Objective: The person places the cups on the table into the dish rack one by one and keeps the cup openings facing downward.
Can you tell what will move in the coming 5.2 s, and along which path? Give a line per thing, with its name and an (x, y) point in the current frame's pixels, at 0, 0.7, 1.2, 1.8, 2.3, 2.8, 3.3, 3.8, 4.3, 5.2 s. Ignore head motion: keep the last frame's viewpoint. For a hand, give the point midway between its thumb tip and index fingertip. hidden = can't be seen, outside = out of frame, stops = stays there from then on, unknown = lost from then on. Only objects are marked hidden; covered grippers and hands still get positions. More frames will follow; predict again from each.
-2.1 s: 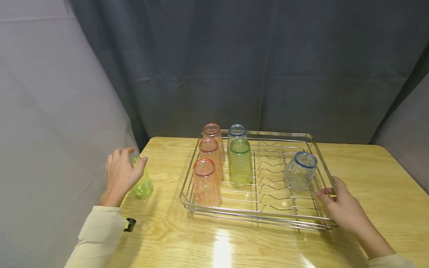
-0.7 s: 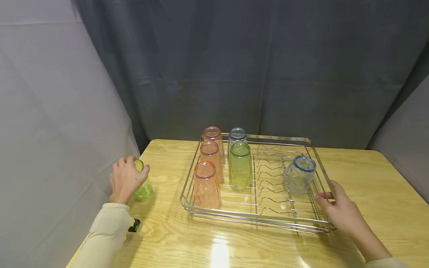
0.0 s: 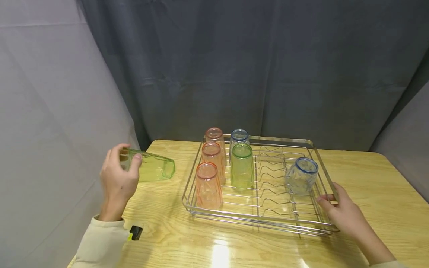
translucent green cup: (148, 167) (209, 179) (222, 184) (246, 190) (250, 190) (257, 187) (260, 169) (252, 171) (246, 187) (241, 189)
left hand: (143, 149) (193, 166) (206, 169) (227, 173) (229, 171) (200, 165) (199, 171) stops
right hand: (329, 184) (330, 184) (334, 176) (272, 187) (270, 188) (277, 181) (275, 164) (259, 161) (249, 175) (244, 183)

